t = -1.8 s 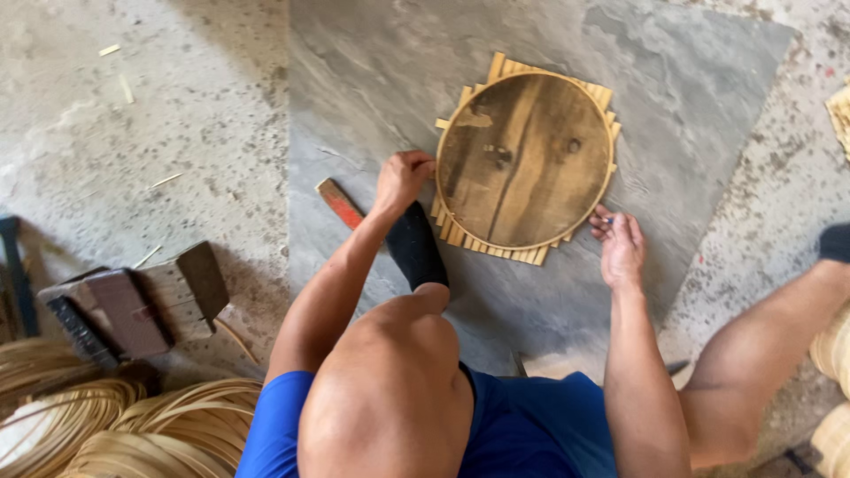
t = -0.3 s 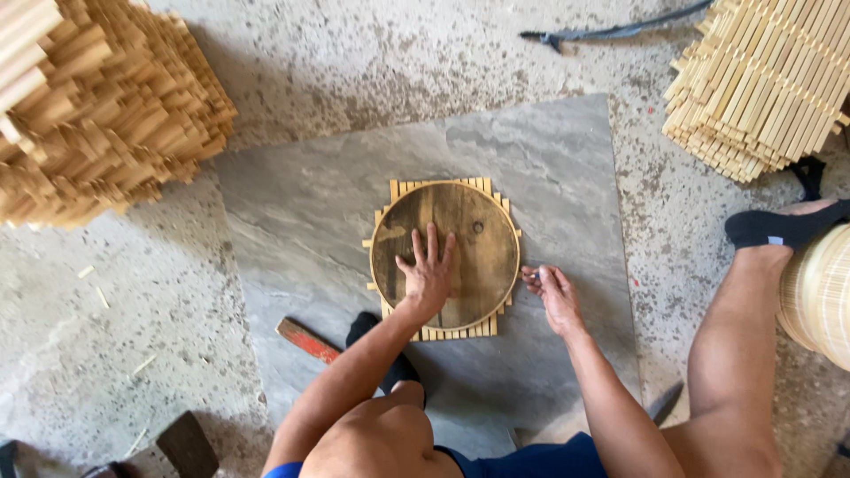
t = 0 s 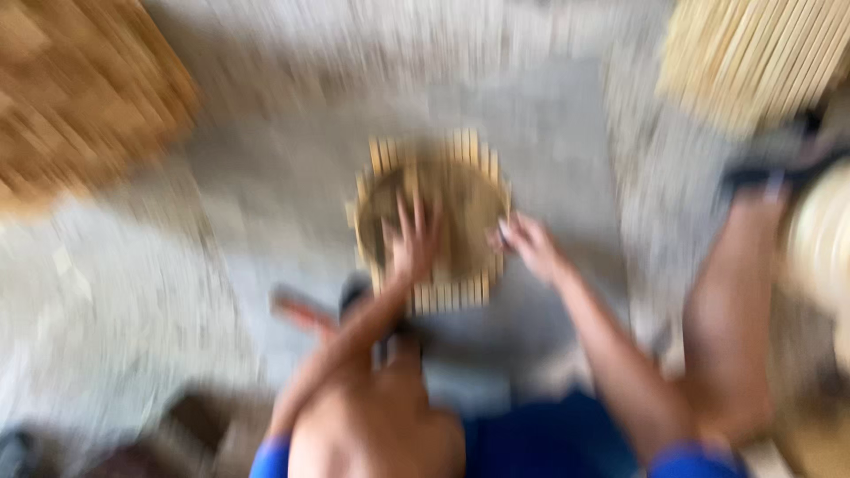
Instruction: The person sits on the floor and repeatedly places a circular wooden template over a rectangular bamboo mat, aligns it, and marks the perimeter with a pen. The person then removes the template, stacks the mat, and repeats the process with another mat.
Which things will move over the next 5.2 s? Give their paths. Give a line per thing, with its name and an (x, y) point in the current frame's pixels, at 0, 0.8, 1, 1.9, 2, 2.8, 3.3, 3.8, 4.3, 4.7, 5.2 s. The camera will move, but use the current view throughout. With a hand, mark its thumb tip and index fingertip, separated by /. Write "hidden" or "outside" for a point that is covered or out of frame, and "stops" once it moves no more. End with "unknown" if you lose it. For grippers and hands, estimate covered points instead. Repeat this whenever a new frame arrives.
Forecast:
small marking pen: (505, 228) (463, 324) (456, 306) hidden hidden hidden (406, 187) (362, 217) hidden hidden hidden
left hand: (442, 259)/(437, 197) (447, 266)/(439, 200) (448, 261)/(441, 196) (441, 244)/(427, 183) (439, 251)/(424, 193) (439, 253)/(423, 190) (440, 249)/(435, 200) (445, 244)/(443, 211) (442, 248)/(442, 206) stops
right hand: (507, 232)/(501, 236) (473, 308)/(465, 315) (469, 301)/(452, 303) (447, 280)/(436, 284) (443, 246)/(431, 250) (457, 229)/(446, 235) (415, 186)/(411, 184) (359, 216)/(360, 212) (368, 183)/(366, 188) (367, 192)/(366, 190) (381, 170)/(380, 171)

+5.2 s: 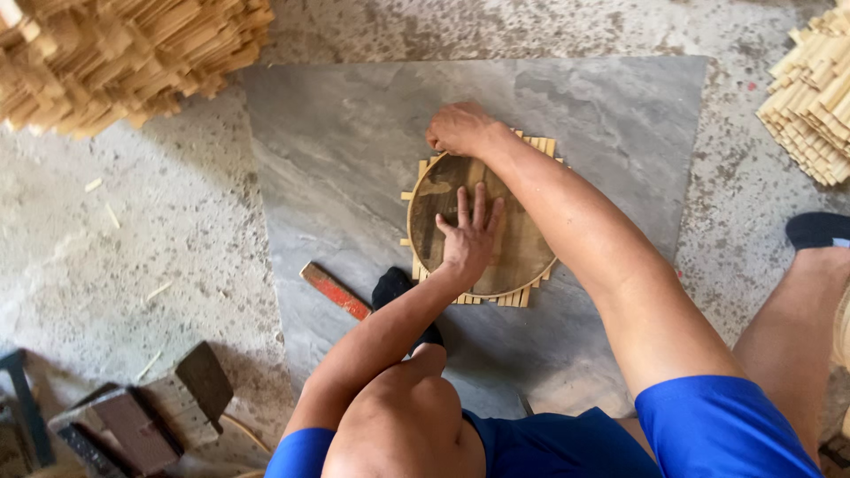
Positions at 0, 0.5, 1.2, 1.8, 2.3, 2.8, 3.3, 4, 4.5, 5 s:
small marking pen: hidden (510, 132) (574, 206) (572, 265) (494, 259) (416, 252) (428, 273) (460, 285) (481, 293) (524, 280)
left hand: (489, 247)/(499, 195) (497, 261)/(502, 198) (498, 265)/(506, 199) (500, 265)/(508, 200) (504, 262)/(507, 206) (499, 243)/(510, 201) (508, 249)/(508, 203) (483, 241)/(496, 188) (491, 253)/(501, 188) (495, 255)/(505, 188)
right hand: (439, 147)/(438, 147) (517, 133)/(515, 130) (574, 202)/(575, 203) (571, 266)/(574, 262) (444, 301)/(444, 292) (415, 264)/(415, 255) (429, 289)/(424, 275) (429, 292)/(429, 285) (480, 308)/(477, 297) (530, 294)/(520, 285)

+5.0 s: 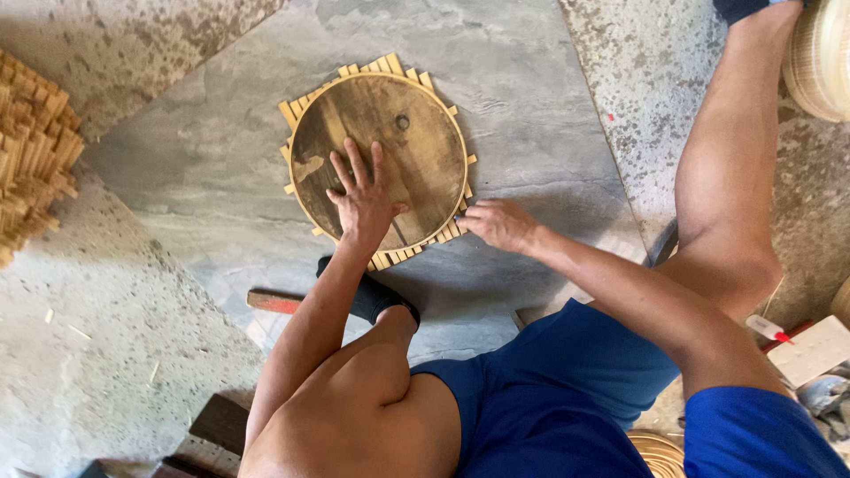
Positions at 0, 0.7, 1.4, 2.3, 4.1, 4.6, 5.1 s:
round wooden template: (379, 162) (379, 162) (301, 287) (232, 346) stops
bamboo slat mat: (379, 163) (379, 163) (379, 163) (400, 198) hidden outside outside
small marking pen: (461, 216) (482, 157) (392, 261) (484, 197) hidden (502, 217) hidden
left hand: (411, 211)/(376, 142) (401, 235)/(370, 185) (206, 306)/(206, 305) (343, 250)/(352, 248) outside (30, 203)/(54, 176) outside
right hand: (473, 228)/(461, 224) (492, 153)/(484, 152) (397, 254)/(388, 259) (489, 186)/(479, 187) unknown

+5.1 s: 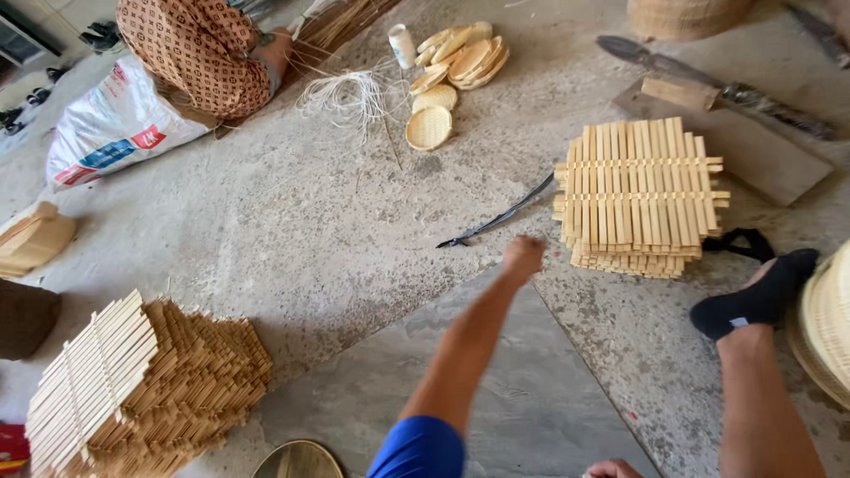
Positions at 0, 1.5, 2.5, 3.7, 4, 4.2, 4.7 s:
round wooden template: (299, 462) (299, 462) (299, 462) (289, 454) (283, 452) (318, 409) (407, 371)
bamboo slat mat: (90, 378) (90, 378) (400, 372) (419, 378) stops
small marking pen: hidden (508, 382) (472, 350) (493, 382) (493, 384) (462, 396) (476, 383)
left hand: (545, 243)/(540, 245) (346, 422)/(347, 420) (338, 399)/(342, 388) outside outside outside/(314, 475) (402, 450)/(409, 444)
right hand: (744, 288)/(747, 284) (514, 376)/(512, 378) (477, 342)/(473, 349) (487, 370)/(492, 374) (488, 375)/(491, 378) (466, 394)/(468, 392) (478, 379)/(479, 385)

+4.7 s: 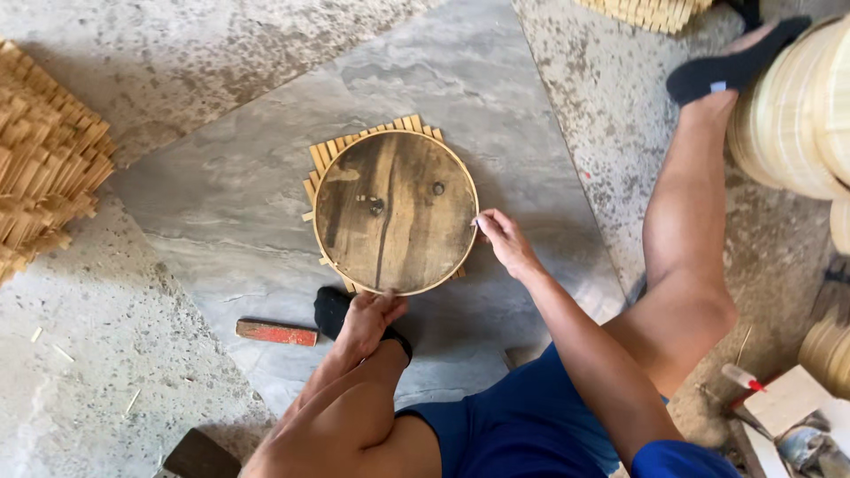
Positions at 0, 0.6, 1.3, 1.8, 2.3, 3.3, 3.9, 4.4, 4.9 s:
round wooden template: (396, 212) (402, 216) (403, 210) (407, 200) stops
bamboo slat mat: (388, 203) (388, 203) (408, 212) (410, 210) (409, 205) (405, 209) (397, 204) stops
small marking pen: (475, 222) (487, 214) (485, 186) (503, 194) (504, 190) (508, 191) (491, 192) stops
left hand: (389, 292)/(394, 285) (327, 264)/(324, 258) (341, 268)/(338, 267) (331, 244)/(331, 242) (337, 251)/(336, 248) (328, 246)/(329, 245) stops
right hand: (482, 219)/(476, 224) (492, 210)/(485, 209) (493, 181)/(490, 185) (508, 188)/(504, 192) (509, 185)/(505, 188) (514, 186)/(509, 189) (500, 187)/(493, 193) stops

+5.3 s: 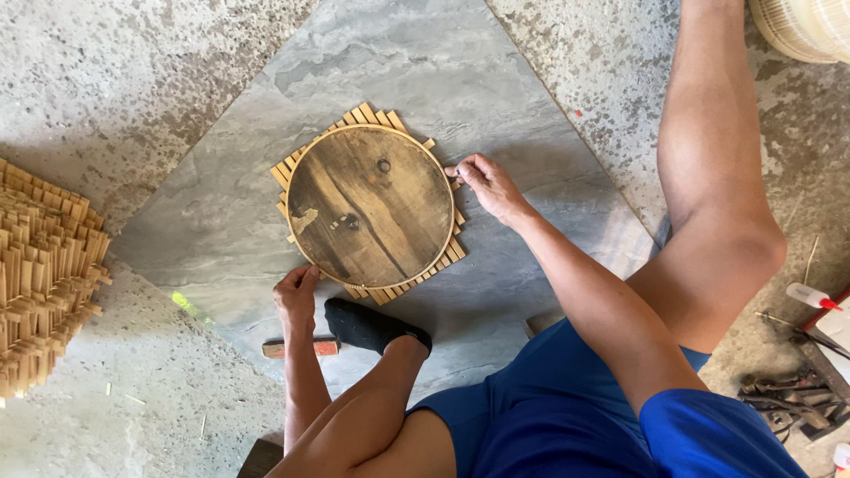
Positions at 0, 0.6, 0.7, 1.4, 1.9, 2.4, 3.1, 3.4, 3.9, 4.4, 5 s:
small marking pen: (456, 171) (474, 169) (478, 169) (480, 159) (481, 161) (467, 163) (473, 151) (477, 142) (469, 148) (286, 186) hidden
left hand: (314, 269)/(312, 265) (310, 267)/(312, 265) (311, 266)/(313, 263) (314, 262)/(316, 258) (308, 261)/(311, 260) (306, 259)/(307, 255) (301, 247)/(300, 245) (366, 231)/(357, 215) (401, 230)/(353, 171) (387, 218)/(361, 174) (388, 208)/(374, 173)
right hand: (459, 167)/(455, 174) (480, 163)/(476, 169) (482, 160)/(478, 166) (485, 154)/(482, 158) (486, 157)/(483, 161) (471, 155)/(467, 161) (480, 145)/(474, 150) (482, 140)/(477, 141) (479, 148)/(474, 142) (292, 188)/(290, 181) (289, 185)/(291, 189)

